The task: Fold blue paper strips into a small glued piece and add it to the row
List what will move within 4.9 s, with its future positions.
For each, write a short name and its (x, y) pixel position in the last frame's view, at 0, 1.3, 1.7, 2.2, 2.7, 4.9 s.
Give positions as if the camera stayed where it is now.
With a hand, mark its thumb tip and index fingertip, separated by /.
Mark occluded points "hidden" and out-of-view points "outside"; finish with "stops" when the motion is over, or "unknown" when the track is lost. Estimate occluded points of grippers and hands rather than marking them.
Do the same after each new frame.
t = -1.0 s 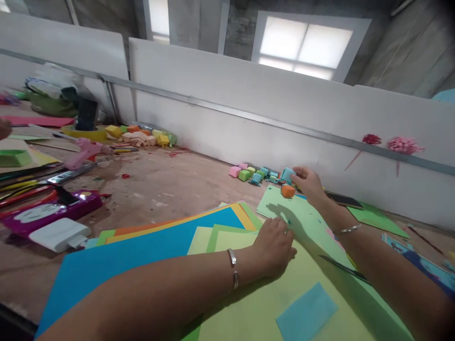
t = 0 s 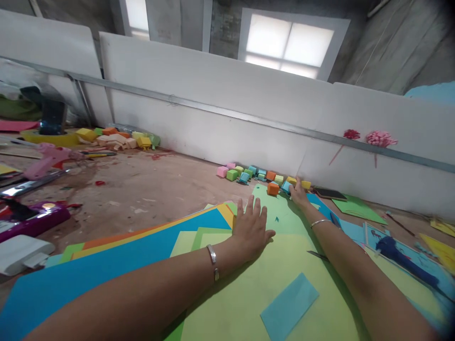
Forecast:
small light blue paper cube: (287, 188) (254, 177) (252, 180) stops
small orange paper cube: (273, 189) (273, 189) (273, 189) (273, 191) (274, 189) (267, 179)
left hand: (274, 230)/(265, 208) (275, 235)/(262, 217) stops
right hand: (285, 184)/(287, 179) (255, 172)/(258, 169) (260, 172)/(260, 170) (273, 194)/(267, 187) (273, 181)/(274, 179) (268, 184)/(266, 172)

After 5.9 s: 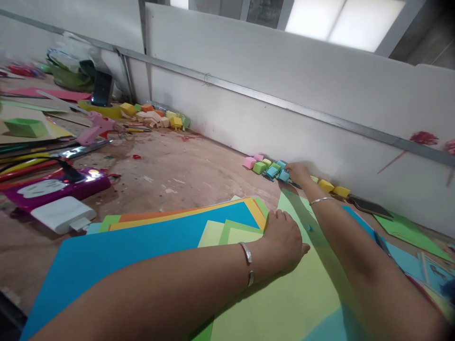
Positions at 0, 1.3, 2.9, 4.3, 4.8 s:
light green paper sheet: (307, 222) (307, 222) (308, 217) (349, 292) (309, 170)
left hand: (310, 244)/(291, 224) (308, 243)/(291, 224) (317, 263)/(309, 264) (319, 226)/(315, 220) (291, 162)/(267, 169)

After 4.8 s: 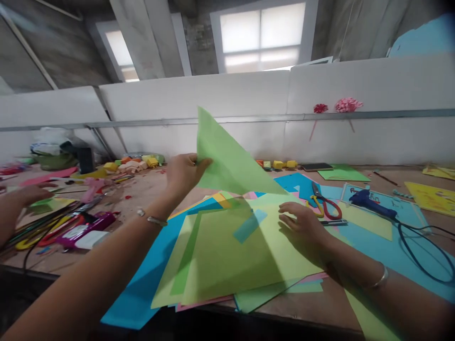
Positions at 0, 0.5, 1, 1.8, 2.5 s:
light green paper sheet: (226, 161) (183, 156) (281, 235) (274, 224) (273, 236)
left hand: (209, 161)/(201, 170) (143, 153)/(135, 156) (252, 244)/(250, 248) (259, 225)/(233, 227) (289, 236)/(290, 250)
right hand: (281, 215)/(276, 212) (246, 333)/(227, 326) (300, 205)/(291, 187) (307, 218)/(298, 220) (297, 240)/(279, 227)

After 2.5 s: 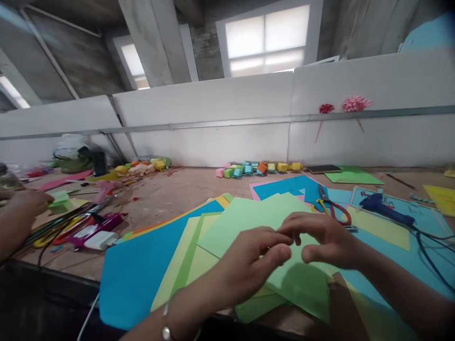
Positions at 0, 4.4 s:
light green paper sheet: (274, 242) (264, 263)
left hand: (290, 242)/(292, 258) (215, 220)/(212, 222)
right hand: (299, 247)/(280, 232) (298, 250)/(314, 254)

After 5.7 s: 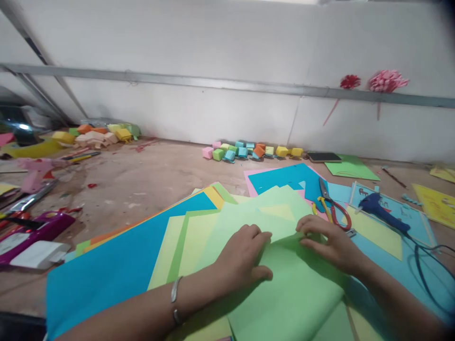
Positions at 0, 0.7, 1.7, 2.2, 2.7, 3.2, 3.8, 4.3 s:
light green paper sheet: (288, 284) (274, 248) (271, 247) (275, 257) (276, 264) (276, 266) (277, 258) (275, 259)
left hand: (271, 276)/(270, 238) (257, 220)/(235, 228) (251, 212)/(242, 224) (255, 221)/(250, 229) (255, 225)/(251, 234) (256, 227)/(252, 235) (245, 217)/(243, 223) (242, 220)/(241, 225)
right hand: (302, 238)/(304, 242) (301, 225)/(298, 211) (298, 228)/(315, 239) (302, 219)/(301, 214) (304, 220)/(311, 231) (304, 221)/(308, 228) (307, 219)/(309, 226) (303, 221)/(303, 228)

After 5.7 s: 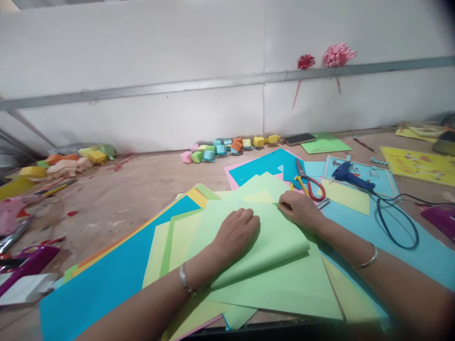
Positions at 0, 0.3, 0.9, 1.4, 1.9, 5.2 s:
light green paper sheet: (262, 241) (265, 240) (264, 243) (263, 237) (253, 228) (233, 233)
left hand: (256, 225)/(255, 225) (266, 246)/(267, 225) (266, 289)/(275, 234) (266, 290)/(266, 264) (261, 281)/(284, 266) (220, 213)/(221, 213)
right hand: (282, 203)/(286, 210) (281, 203)/(285, 210) (282, 204)/(287, 211) (282, 204)/(287, 211) (282, 204)/(285, 210) (264, 231)/(254, 235)

